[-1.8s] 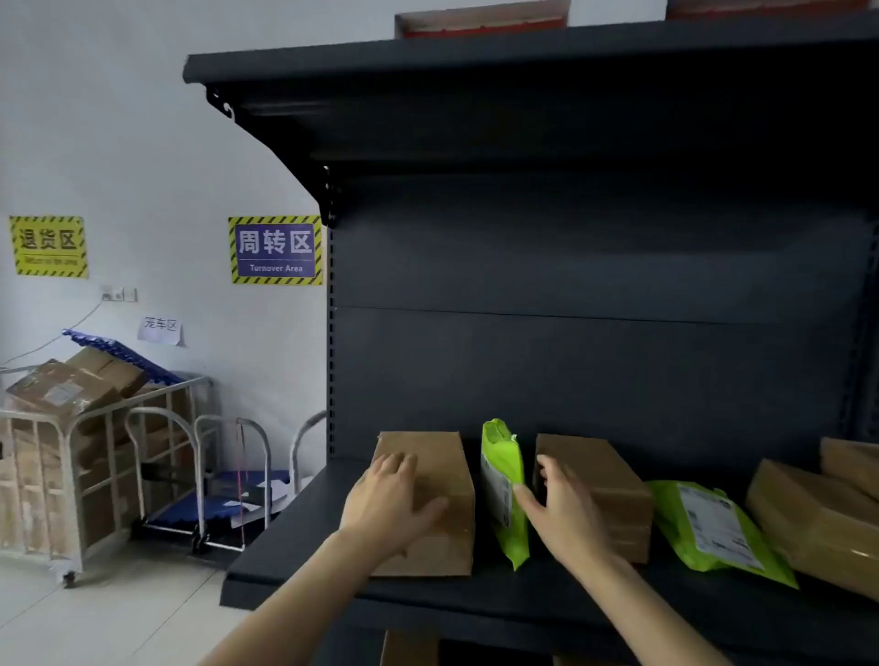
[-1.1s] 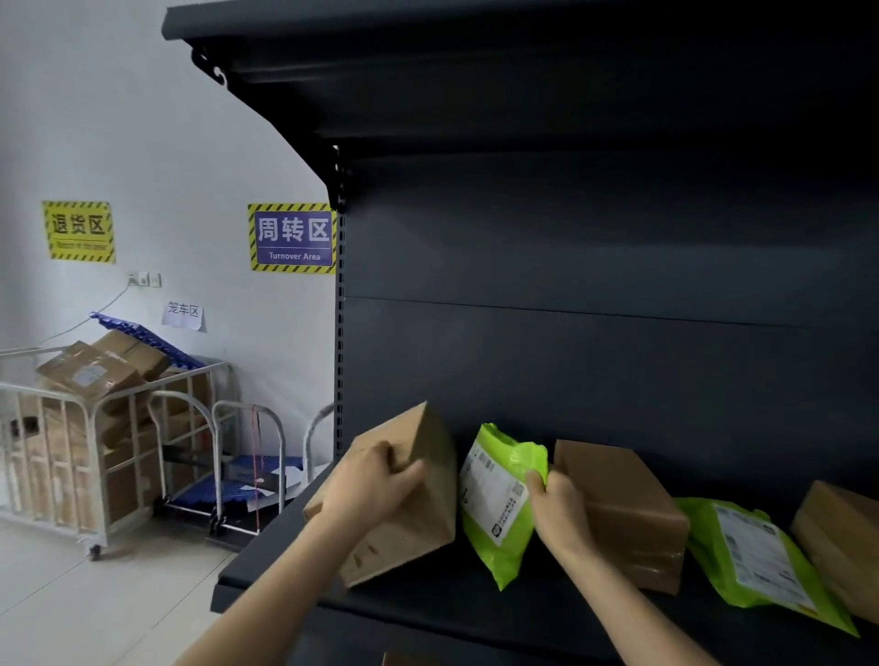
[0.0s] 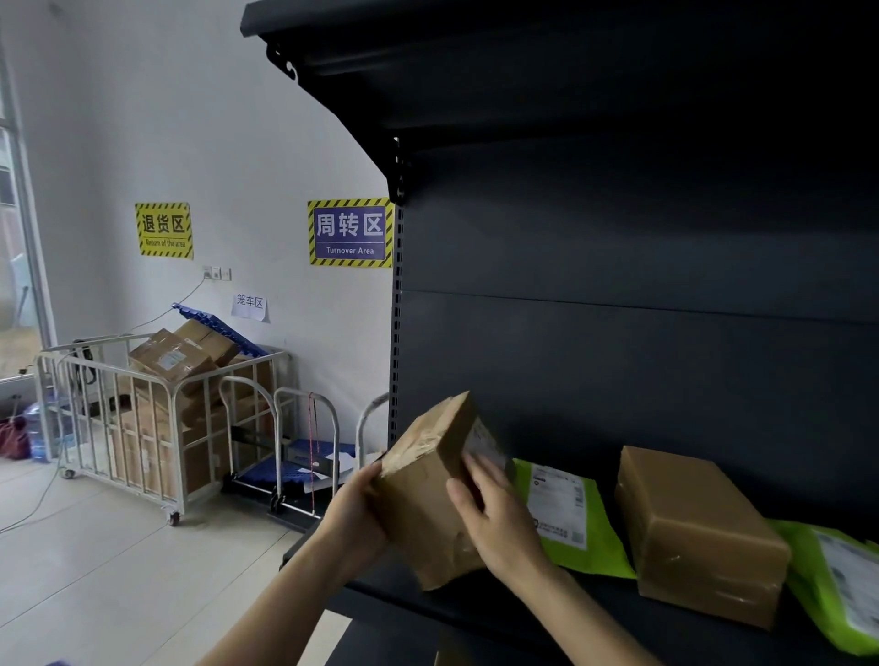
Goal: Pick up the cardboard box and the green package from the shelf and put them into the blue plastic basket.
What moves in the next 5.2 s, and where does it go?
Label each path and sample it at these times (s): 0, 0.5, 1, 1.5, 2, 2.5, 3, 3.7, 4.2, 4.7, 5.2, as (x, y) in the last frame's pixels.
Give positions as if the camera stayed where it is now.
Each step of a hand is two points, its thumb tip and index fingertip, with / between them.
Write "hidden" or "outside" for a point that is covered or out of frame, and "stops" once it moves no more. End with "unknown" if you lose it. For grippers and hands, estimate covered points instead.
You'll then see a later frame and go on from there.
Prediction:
larger cardboard box with red-bordered sticker: (437, 488) (429, 501) (434, 491) (441, 476) (465, 463) (554, 485) (558, 496) (559, 500) (557, 503) (573, 503) (574, 518)
medium cardboard box with white label: (698, 533) (698, 533) (698, 533) (698, 533) (698, 533) (692, 532) (723, 544) (720, 565) (711, 557) (720, 526) (717, 554)
left hand: (385, 465)/(407, 468) (388, 463)/(404, 464) (392, 489)/(399, 465) (396, 525)/(394, 478) (426, 481)/(430, 449) (519, 485)/(519, 474) (523, 484)/(530, 493) (522, 485)/(528, 494) (518, 489)/(525, 499) (532, 493)/(542, 501) (537, 496)/(545, 512)
right hand: (449, 475)/(453, 442) (450, 511)/(466, 463) (454, 531)/(471, 479) (454, 533)/(480, 486) (522, 523)/(532, 489) (651, 510)/(716, 493) (779, 524)/(798, 530) (767, 541)/(778, 558) (655, 532)/(715, 497) (782, 546)/(746, 537) (774, 523)/(776, 557)

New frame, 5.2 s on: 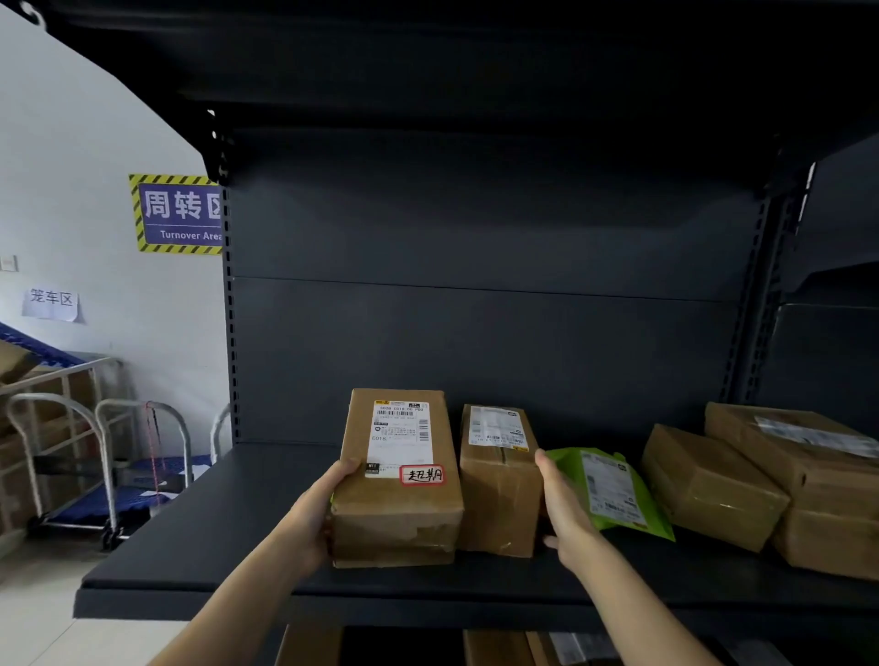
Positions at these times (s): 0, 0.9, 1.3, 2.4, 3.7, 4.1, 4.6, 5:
larger cardboard box with red-bordered sticker: (397, 474) (405, 478) (394, 488) (715, 533) (605, 497) (609, 499) (624, 496) (639, 479)
medium cardboard box with white label: (499, 478) (522, 484) stops
green mailer bag: (613, 492) (593, 496) (603, 502) hidden hidden hidden hidden hidden
smaller cardboard box with red-bordered sticker: (713, 485) (713, 485) (713, 485) (713, 485) (711, 515) (712, 514) (731, 492) (775, 485)
left hand: (361, 459)/(374, 474) (367, 468)/(382, 478) (345, 493)/(356, 489) (696, 549)/(635, 513) (572, 490)/(573, 499) (574, 490)/(576, 503) (595, 499)/(583, 503) (621, 507)/(581, 486)
right hand: (539, 447)/(541, 472) (586, 533)/(578, 533) (568, 526)/(575, 489) (792, 571)/(784, 518) (772, 494)/(742, 498) (701, 500)/(710, 460) (795, 515)/(781, 489) (839, 540)/(832, 490)

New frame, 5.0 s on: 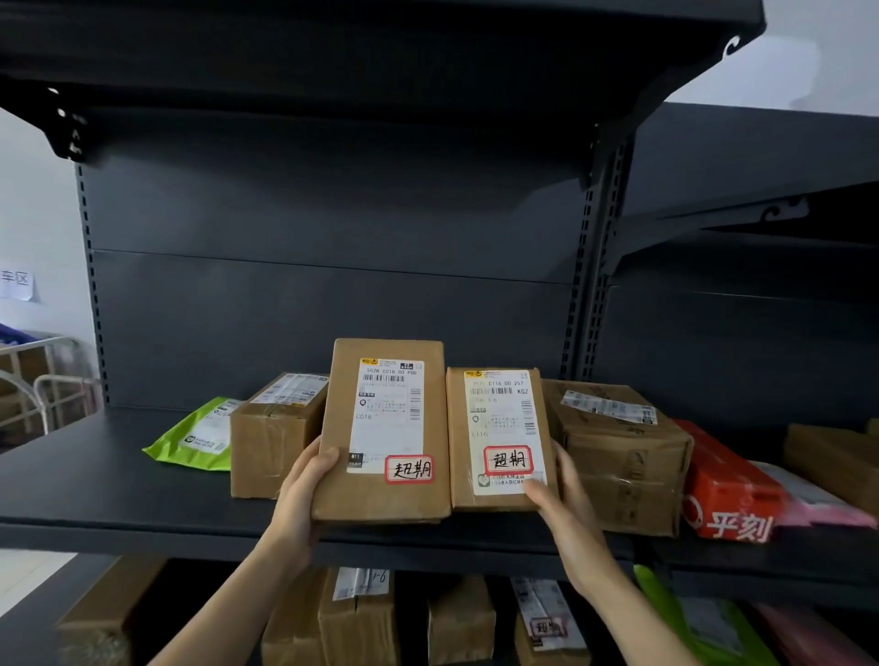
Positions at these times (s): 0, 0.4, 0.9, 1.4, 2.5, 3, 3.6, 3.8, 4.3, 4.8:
larger cardboard box with red-bordered sticker: (385, 431) (401, 426) (357, 457) (46, 542) hidden hidden hidden hidden hidden hidden
smaller cardboard box with red-bordered sticker: (500, 438) (523, 432) (491, 444) (281, 477) hidden outside outside outside outside outside
left hand: (337, 450)/(343, 439) (356, 448)/(364, 435) (307, 510)/(309, 463) outside unknown
right hand: (509, 480)/(530, 441) (539, 475)/(556, 426) (515, 511)/(528, 435) (296, 574)/(321, 447) unknown

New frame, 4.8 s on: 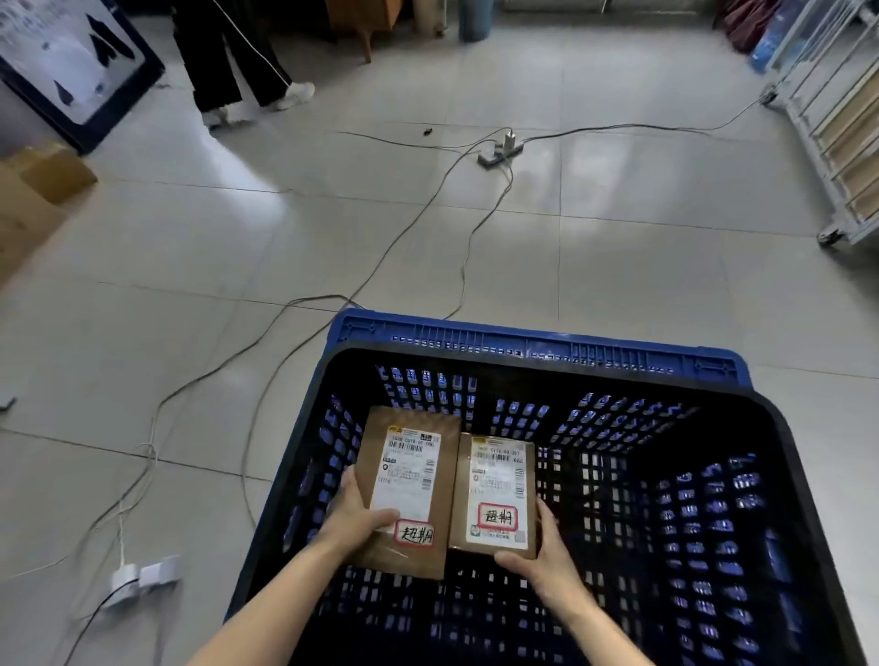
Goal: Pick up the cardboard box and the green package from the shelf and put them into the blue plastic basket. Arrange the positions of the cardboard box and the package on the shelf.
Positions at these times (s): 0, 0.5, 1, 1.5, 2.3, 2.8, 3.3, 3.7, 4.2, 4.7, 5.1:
left hand: (397, 517)/(366, 472) (406, 488)/(383, 439) (417, 492)/(409, 432) (427, 526)/(434, 451) outside unknown
right hand: (486, 561)/(526, 495) (488, 539)/(521, 475) (497, 522)/(530, 458) (538, 561)/(581, 479) outside unknown

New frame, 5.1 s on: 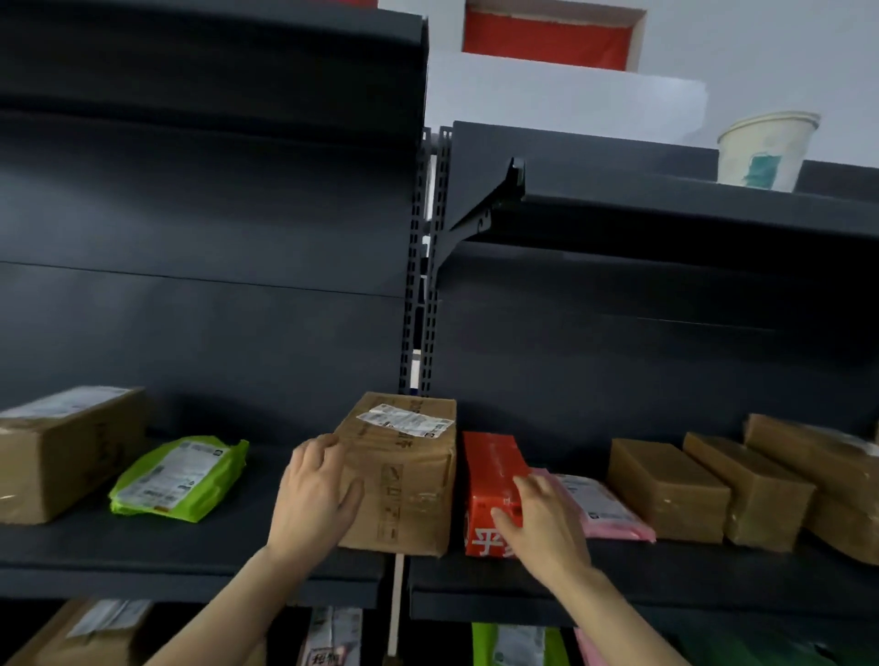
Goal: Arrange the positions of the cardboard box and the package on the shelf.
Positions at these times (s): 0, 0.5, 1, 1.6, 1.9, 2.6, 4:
large printed cardboard box: (396, 470) (386, 471) (319, 447) (308, 471) (300, 471) stops
red printed box: (494, 492) (494, 492) (494, 492) (494, 492) (494, 486) (462, 474) (479, 497)
pink mailer bag: (599, 507) (599, 507) (599, 507) (599, 507) (599, 507) (599, 507) (560, 499)
left hand: (350, 486)/(345, 449) (341, 437)/(338, 444) (255, 436)/(259, 418) (316, 439)/(309, 410) (437, 485)/(432, 453) (469, 480)/(436, 470) (471, 490)/(468, 478)
right hand: (490, 500)/(510, 464) (407, 451)/(433, 422) (331, 469)/(372, 414) (415, 466)/(437, 431) (476, 495)/(509, 461) (524, 502)/(525, 487) (597, 546)/(583, 518)

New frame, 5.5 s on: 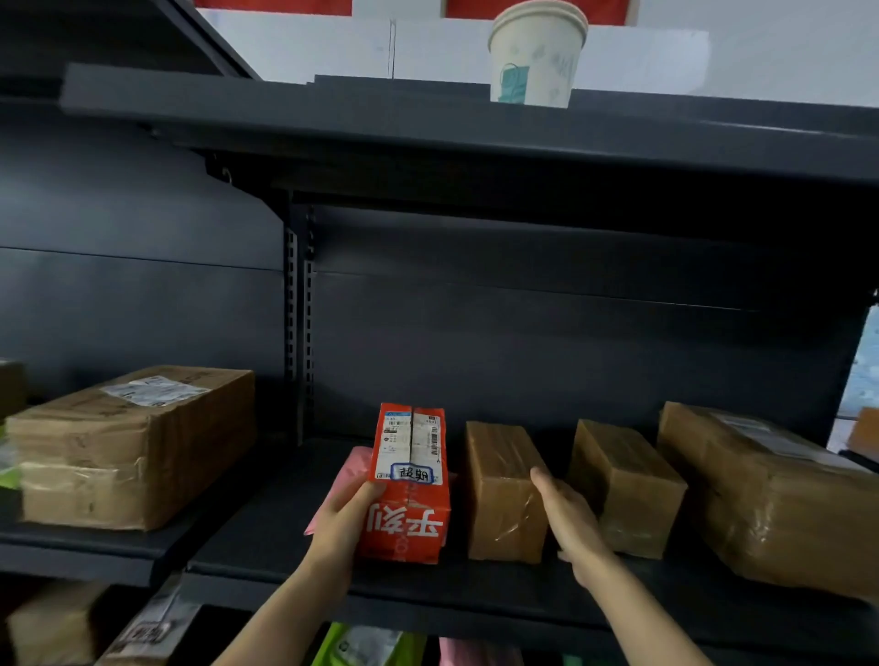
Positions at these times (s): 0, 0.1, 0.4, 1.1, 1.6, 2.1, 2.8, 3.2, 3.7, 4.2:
red printed box: (408, 482) (408, 483) (409, 483) (410, 480) (417, 480) (427, 483) (430, 484) (442, 485) stops
small taped cardboard box: (628, 486) (628, 486) (628, 486) (628, 486) (628, 486) (628, 486) (604, 492) (607, 513) (606, 504) (610, 513)
left hand: (387, 483)/(389, 478) (388, 485)/(389, 480) (390, 487)/(390, 480) (392, 484)/(393, 478) (399, 483)/(399, 473) (409, 488)/(409, 477) (410, 479)/(405, 481) (423, 483)/(419, 480) stops
right hand: (531, 467)/(543, 474) (528, 459)/(550, 447) (476, 469)/(509, 435) (463, 481)/(497, 448) (536, 460)/(537, 460) (545, 473)/(529, 489) (608, 487)/(637, 458) (644, 503)/(658, 507) (580, 504)/(623, 471) (650, 486)/(663, 468)

